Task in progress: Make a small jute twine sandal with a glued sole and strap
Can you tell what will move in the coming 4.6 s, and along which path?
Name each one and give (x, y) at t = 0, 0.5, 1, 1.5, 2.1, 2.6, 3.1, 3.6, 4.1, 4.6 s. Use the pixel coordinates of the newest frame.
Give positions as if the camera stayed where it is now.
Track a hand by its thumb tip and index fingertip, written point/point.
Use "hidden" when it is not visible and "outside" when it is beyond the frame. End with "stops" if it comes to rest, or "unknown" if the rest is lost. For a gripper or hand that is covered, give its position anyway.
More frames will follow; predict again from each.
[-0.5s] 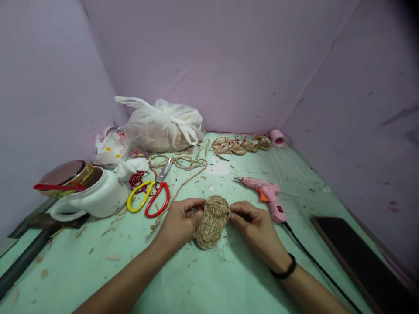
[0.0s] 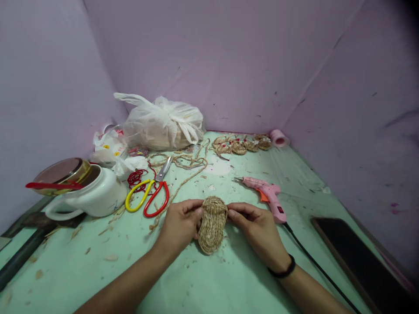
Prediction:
small jute twine sandal: (212, 225) (211, 229) (212, 232) (211, 233) (211, 233) (210, 219) (226, 222) (219, 225) (220, 223) (221, 218)
left hand: (205, 210)/(209, 206) (205, 213)/(206, 211) (203, 219)/(206, 213) (202, 219)/(201, 215) (202, 219)/(202, 215) (204, 210)/(200, 205) (202, 202)/(197, 200) (205, 203)/(203, 211) (200, 200)/(202, 207) (201, 201)/(197, 204)
right hand: (226, 212)/(225, 210) (223, 215)/(223, 214) (222, 215)/(222, 214) (222, 215)/(221, 214) (222, 214)/(222, 214) (220, 226)/(217, 200) (227, 231)/(215, 212) (220, 236)/(211, 215) (222, 232)/(212, 213) (225, 227)/(215, 207)

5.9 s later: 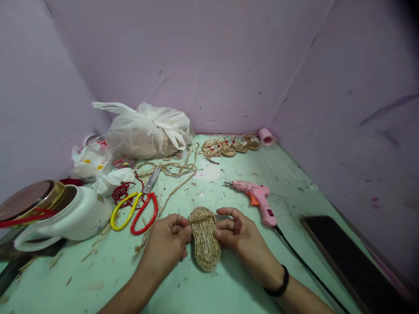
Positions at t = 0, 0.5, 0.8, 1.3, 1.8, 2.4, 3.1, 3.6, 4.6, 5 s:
small jute twine sandal: (205, 239) (204, 235) (207, 240) (209, 254) (207, 260) (208, 258) (208, 253) (205, 242) (206, 252) (206, 260)
left hand: (195, 226)/(189, 229) (200, 234)/(196, 238) (201, 236)/(199, 240) (204, 244)/(206, 250) (199, 253)/(201, 259) (199, 253)/(203, 255) (203, 248)/(202, 251) (192, 244)/(195, 244) (204, 242)/(202, 247) (202, 253)/(202, 253)
right hand: (212, 230)/(218, 214) (210, 235)/(218, 213) (209, 240)/(211, 217) (209, 246)/(208, 217) (210, 255)/(206, 231) (211, 253)/(215, 235) (210, 246)/(215, 229) (220, 228)/(222, 203) (209, 248)/(212, 240) (209, 253)/(208, 242)

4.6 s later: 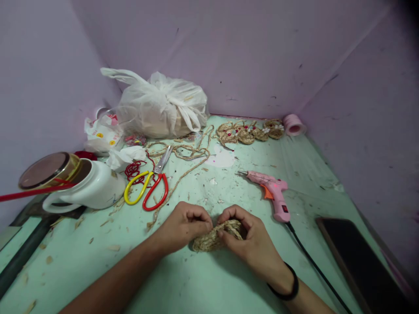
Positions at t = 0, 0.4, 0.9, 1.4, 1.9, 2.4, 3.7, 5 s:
small jute twine sandal: (215, 237) (214, 244) (214, 248) (227, 240) (220, 244) (211, 248) (209, 275) (216, 228)
left hand: (214, 229)/(211, 233) (210, 237)/(210, 237) (203, 237)/(210, 246) (205, 244)/(206, 250) (198, 247)/(198, 251) (197, 239)/(206, 236) (191, 217)/(189, 221) (203, 227)/(207, 217)
right hand: (218, 235)/(221, 227) (217, 238)/(217, 228) (219, 242)/(218, 233) (218, 246)/(223, 239) (221, 250)/(228, 244) (215, 244)/(217, 234) (210, 264)/(221, 260) (221, 230)/(222, 207)

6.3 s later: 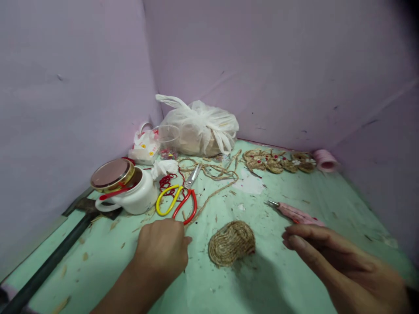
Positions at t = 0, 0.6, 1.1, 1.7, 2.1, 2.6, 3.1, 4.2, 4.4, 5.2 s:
long strand of jute twine: (215, 193) (250, 198) (261, 205) (239, 186) (238, 187) (261, 197) (258, 207) (251, 200) (252, 200) (258, 205)
left hand: (186, 235)/(179, 243) (243, 234)/(247, 251) (232, 212)/(236, 203) (244, 216)/(255, 211) (254, 182)/(246, 180) (242, 191)/(236, 194) (254, 228)/(245, 228) (223, 231)/(227, 235) (234, 230)/(237, 224) (250, 243)/(262, 223)
right hand: (289, 240)/(286, 234) (253, 240)/(228, 222) (311, 221)/(302, 216) (268, 230)/(267, 227) (244, 210)/(234, 200) (293, 226)/(287, 220) (258, 240)/(246, 222) (245, 236)/(241, 235) (247, 234)/(242, 233) (258, 239)/(258, 251)

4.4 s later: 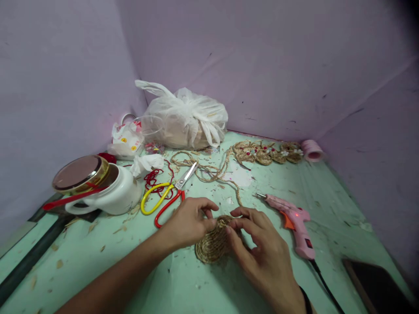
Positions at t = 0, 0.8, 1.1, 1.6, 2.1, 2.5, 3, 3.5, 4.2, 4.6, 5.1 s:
small jute twine sandal: (214, 241) (214, 241) (214, 241) (214, 241) (214, 241) (214, 241) (232, 249) stops
long strand of jute twine: (238, 194) (244, 200) (245, 202) (239, 206) (239, 209) (241, 210) (240, 201) (243, 202) stops
left hand: (218, 226)/(222, 219) (233, 240)/(246, 219) (231, 244)/(241, 233) (207, 215)/(218, 221) (210, 220)/(217, 224) (213, 222)/(218, 227) (214, 237)/(216, 245) (213, 232)/(214, 238) (218, 231)/(217, 237) stops
right hand: (231, 230)/(227, 230) (241, 236)/(241, 247) (241, 231)/(237, 241) (253, 252)/(247, 245) (245, 245)/(243, 247) (246, 248)/(244, 251) (244, 232)/(244, 232) (254, 234)/(248, 235) (254, 239)/(248, 240) (250, 236)/(246, 238) (250, 240)/(250, 236)

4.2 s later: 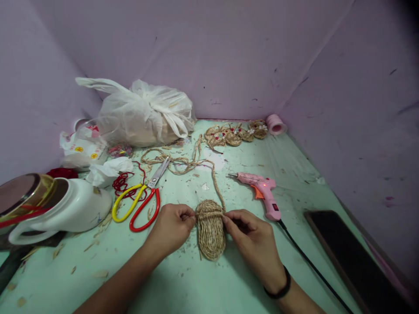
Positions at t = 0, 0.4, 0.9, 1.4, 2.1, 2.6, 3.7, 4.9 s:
long strand of jute twine: (217, 188) (216, 187) (216, 187) (214, 188) (214, 188) (215, 188) (221, 193) (222, 195)
scissors with red and yellow handles: (146, 194) (146, 194) (146, 194) (146, 194) (146, 194) (146, 194) (146, 194) (137, 197)
left hand: (194, 219)/(195, 225) (195, 220)/(196, 226) (194, 220)/(195, 226) (191, 225)/(193, 229) (184, 225)/(187, 230) (192, 221)/(194, 228) (201, 242)/(203, 253) (133, 212)/(126, 220)
right hand: (226, 218)/(221, 220) (222, 216)/(220, 219) (222, 220)/(223, 217) (234, 219)/(230, 214) (239, 213)/(232, 210) (230, 219)/(223, 218) (234, 213)/(232, 211) (233, 217)/(232, 213)

